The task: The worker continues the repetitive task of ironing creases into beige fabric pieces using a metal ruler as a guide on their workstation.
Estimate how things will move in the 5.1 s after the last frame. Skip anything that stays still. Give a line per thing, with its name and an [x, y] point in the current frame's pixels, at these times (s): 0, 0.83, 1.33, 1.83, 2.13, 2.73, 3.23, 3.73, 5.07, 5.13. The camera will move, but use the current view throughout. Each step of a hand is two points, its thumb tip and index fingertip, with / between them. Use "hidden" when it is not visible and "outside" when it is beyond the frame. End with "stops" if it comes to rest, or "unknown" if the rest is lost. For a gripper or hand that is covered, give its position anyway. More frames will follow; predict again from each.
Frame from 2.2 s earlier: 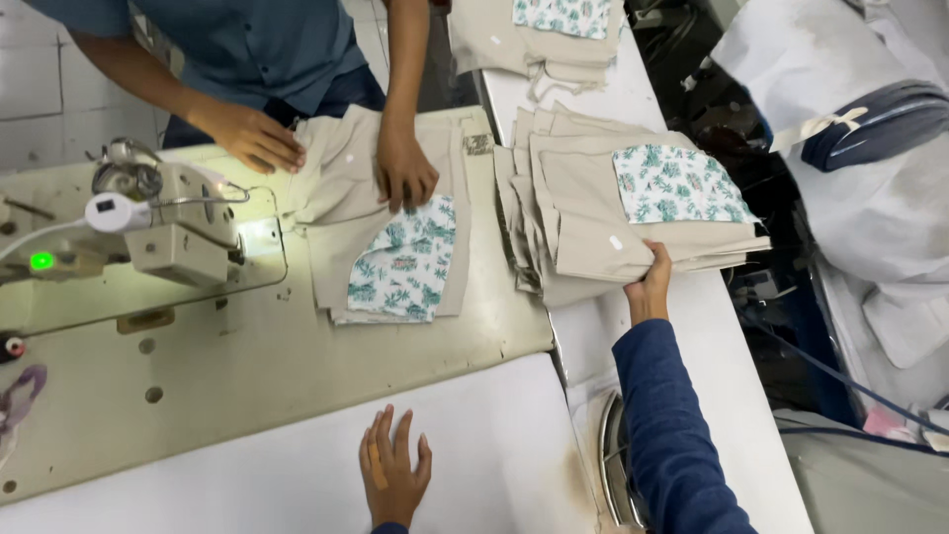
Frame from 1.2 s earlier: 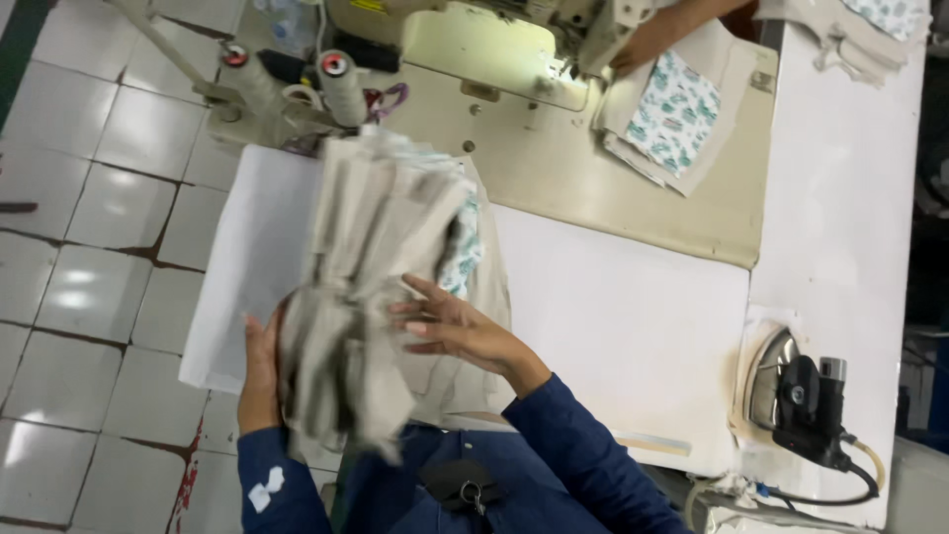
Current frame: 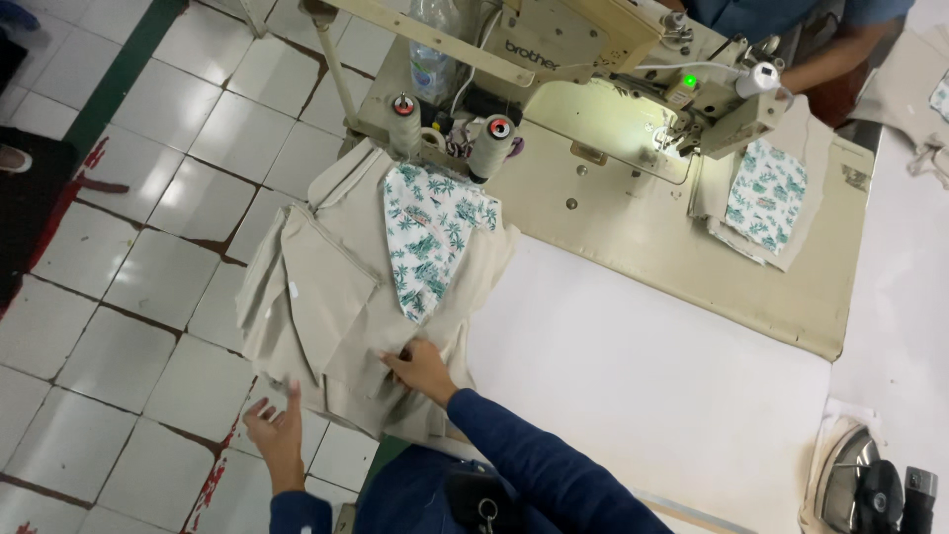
stack of beige fabric pieces: [371, 289] [339, 297] [321, 306] stops
beige shorts piece with leaf-print pockets: hidden [337, 312] [326, 351] [638, 442] [732, 380] [610, 364] stops
long metal ruler: [645, 501] [645, 501] [645, 501] [645, 501] [645, 501] [645, 501] [634, 498] [676, 466] [664, 460] [662, 460]
black and steel steam iron: [875, 487] [875, 487] [875, 487] [875, 487] [875, 487] [875, 487] [875, 487] [875, 487] [878, 507] [877, 508]
left hand: [296, 390]/[266, 406] [275, 376]/[244, 379] [287, 389]/[362, 388] [452, 419]/[435, 389] [508, 296]/[496, 282] [461, 396]/[441, 401] [583, 495]/[584, 481] [631, 460]/[612, 434] [737, 508]/[743, 515] [737, 508]/[742, 514]
right hand: [379, 362]/[398, 383] [380, 363]/[395, 377] [455, 343]/[450, 347] outside outside [785, 480]/[788, 485] [685, 531]/[685, 521] [740, 504]/[734, 490] [894, 474]/[901, 484] [902, 475]/[890, 487]

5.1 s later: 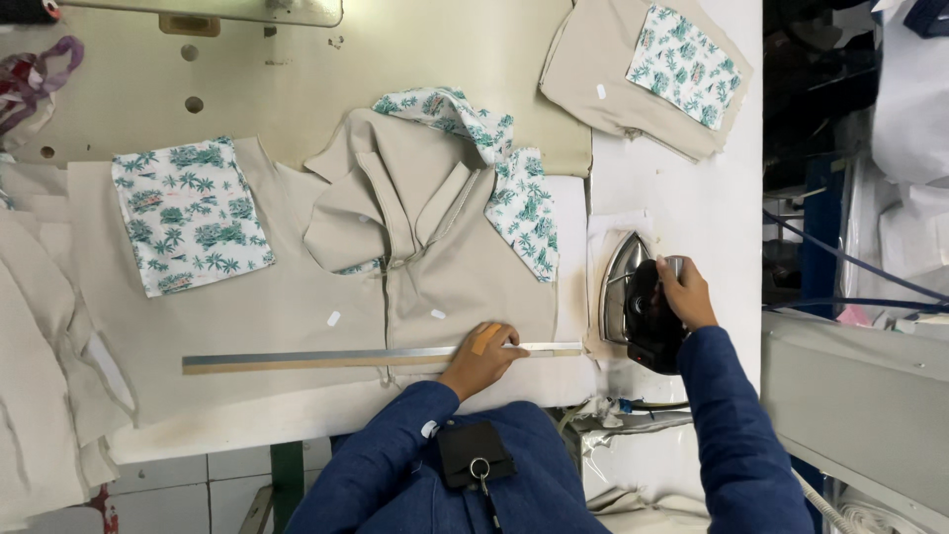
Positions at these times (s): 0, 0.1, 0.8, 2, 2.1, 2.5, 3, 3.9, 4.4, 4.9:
long metal ruler: [383, 357] [382, 358] [371, 354] [370, 357] [371, 360] [371, 356] [367, 357] [354, 357] stops
black and steel steam iron: [645, 304] [642, 306] [561, 377] [421, 388] [416, 388] [381, 391] [347, 397] [239, 404] [180, 408] [147, 418]
left hand: [515, 362]/[521, 366] [515, 361]/[520, 365] [480, 364]/[476, 362] [384, 364]/[377, 359] [353, 380]/[343, 363] [326, 382]/[314, 380] [287, 397]/[274, 389] [153, 413]/[149, 418] [135, 413]/[123, 417] outside
right hand: [643, 268]/[666, 272] [648, 266]/[656, 279] [545, 414]/[557, 398] [394, 426]/[416, 406] [383, 427]/[409, 406] [350, 440]/[383, 419] [302, 444]/[341, 424] [197, 455]/[246, 429] [124, 472]/[186, 437] [80, 490]/[135, 458]

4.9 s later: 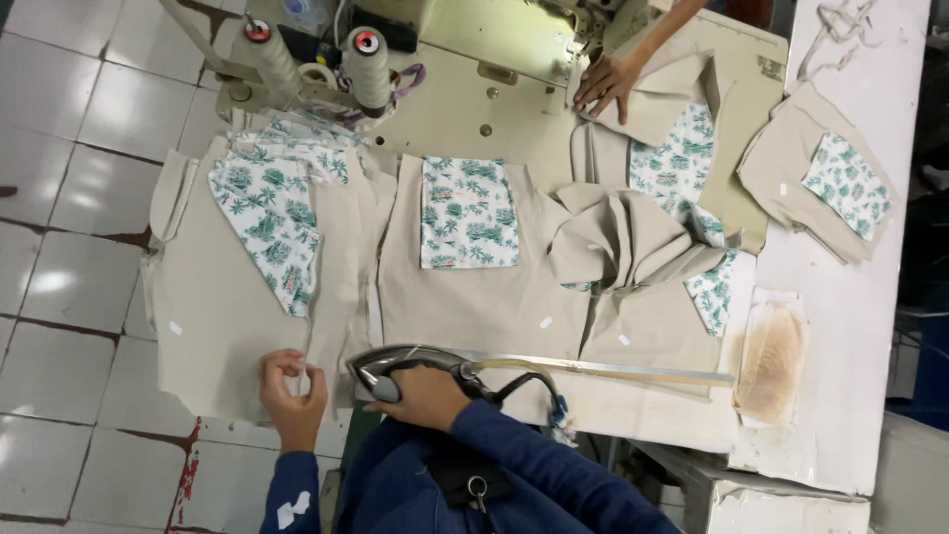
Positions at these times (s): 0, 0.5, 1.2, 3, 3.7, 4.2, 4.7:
beige shorts piece with leaf-print pockets: [553, 282] [553, 282] [553, 282] [544, 322] [547, 319] [541, 311] [609, 349]
long metal ruler: [564, 365] [595, 371] [587, 396] [719, 428] stops
black and steel steam iron: [412, 377] [605, 397] [807, 384] [812, 398] stops
left hand: [309, 379]/[305, 386] [494, 356]/[500, 345] [563, 419]/[569, 398] [420, 409]/[460, 425] [423, 301]/[466, 305] [401, 294]/[442, 283] [477, 183]/[474, 174]
right hand: [370, 421]/[394, 408] [565, 406]/[569, 403] [816, 352]/[810, 376] [550, 331]/[550, 294] [576, 243]/[606, 223] [569, 251]/[570, 253] [662, 451]/[642, 435]

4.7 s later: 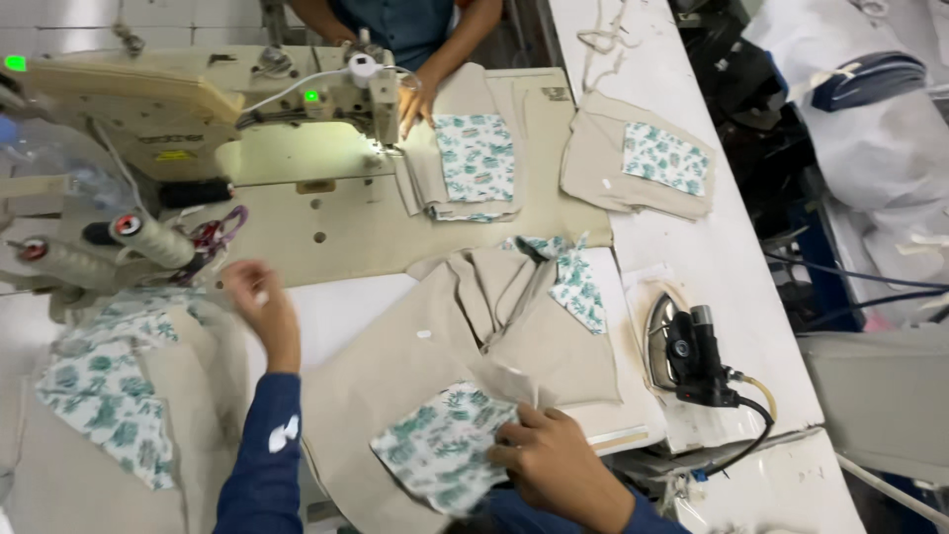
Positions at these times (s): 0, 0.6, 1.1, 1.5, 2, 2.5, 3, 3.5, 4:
beige shorts piece with leaf-print pockets: [460, 386] [592, 353] [493, 422] [430, 288] [432, 295] [431, 299] [445, 339] stops
long metal ruler: [605, 441] [605, 441] [605, 441] [605, 441] [605, 441] [605, 441] [479, 475] [454, 431] [501, 412]
left hand: [287, 285]/[280, 279] [469, 279]/[458, 263] unknown
right hand: [519, 468]/[493, 460] [724, 389]/[716, 373] [699, 344]/[665, 339] [562, 282]/[566, 254] [593, 326]/[601, 327] [633, 314]/[634, 303] [564, 454]/[560, 421] [521, 426]/[512, 417] [606, 418]/[606, 405]

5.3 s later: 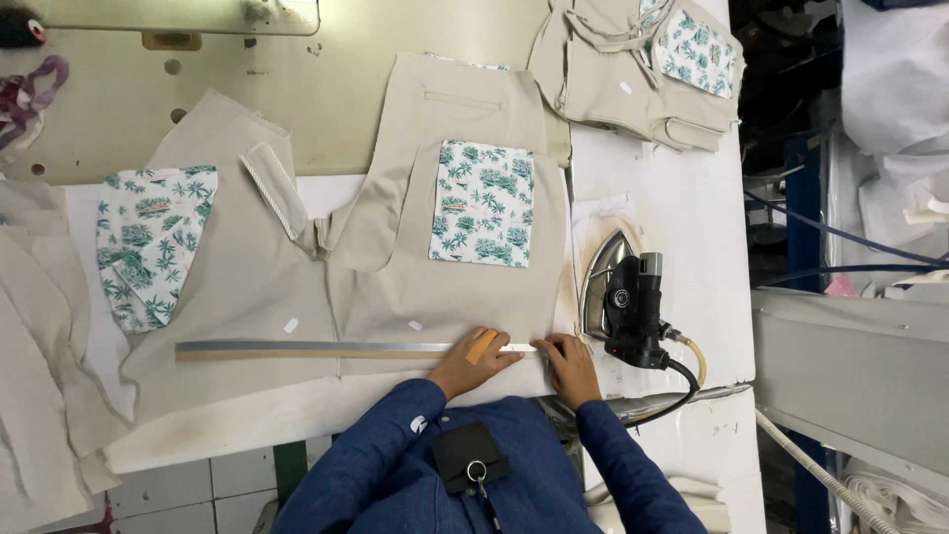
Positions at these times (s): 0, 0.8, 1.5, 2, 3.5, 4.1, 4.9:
long metal ruler: [363, 350] [358, 353] [367, 349] [363, 356] [354, 351] [355, 353] [292, 357]
black and steel steam iron: [623, 301] [600, 387] [505, 392] [415, 396] [300, 401] [234, 418] [187, 430]
left hand: [512, 363]/[513, 364] [509, 361]/[518, 364] [435, 361]/[426, 359] [366, 374]/[354, 367] [284, 381]/[273, 380] [230, 382]/[227, 378] [208, 398]/[200, 395]
right hand: [552, 363]/[537, 349] [591, 399]/[604, 394] [485, 422]/[499, 402] [397, 421]/[428, 407] [298, 426]/[341, 411] [250, 431]/[299, 415] [238, 447]/[286, 426]

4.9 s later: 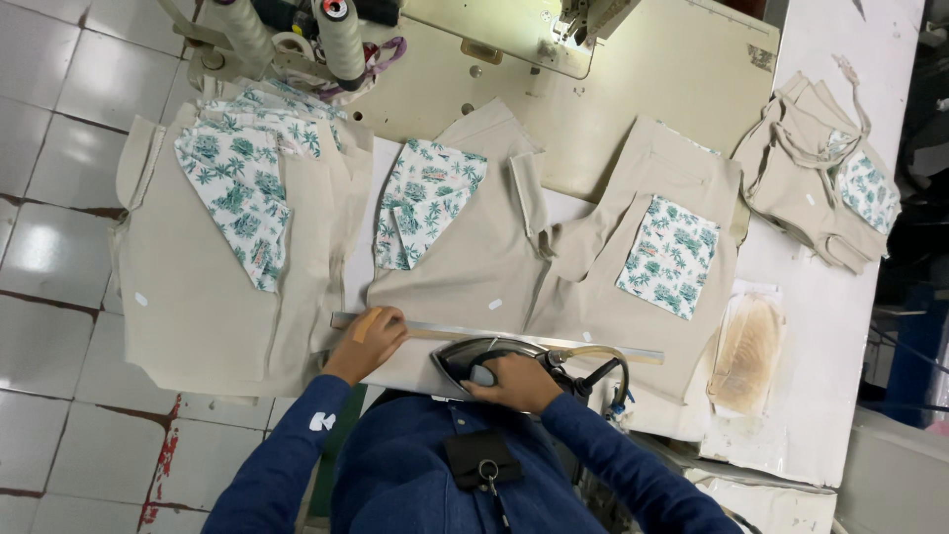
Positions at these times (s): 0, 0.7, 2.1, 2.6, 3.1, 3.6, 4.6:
beige shorts piece with leaf-print pockets: [552, 264] [552, 264] [552, 264] [552, 264] [546, 267] [566, 234] [525, 218]
long metal ruler: [497, 335] [508, 339] [482, 343] [499, 403] [608, 370] stops
black and steel steam iron: [494, 368] [430, 352] [693, 426] [781, 364] [789, 349] stops
left hand: [410, 345]/[403, 341] [374, 338]/[361, 337] [517, 349]/[518, 344] [551, 416]/[554, 402] [467, 202]/[479, 172] [502, 161]/[507, 139] [576, 304]/[566, 304]
right hand: [465, 395]/[489, 391] [398, 380]/[425, 371] [679, 397]/[676, 426] [793, 334]/[784, 360] [660, 250]/[672, 217] [678, 213]/[683, 202] [551, 335]/[547, 339]

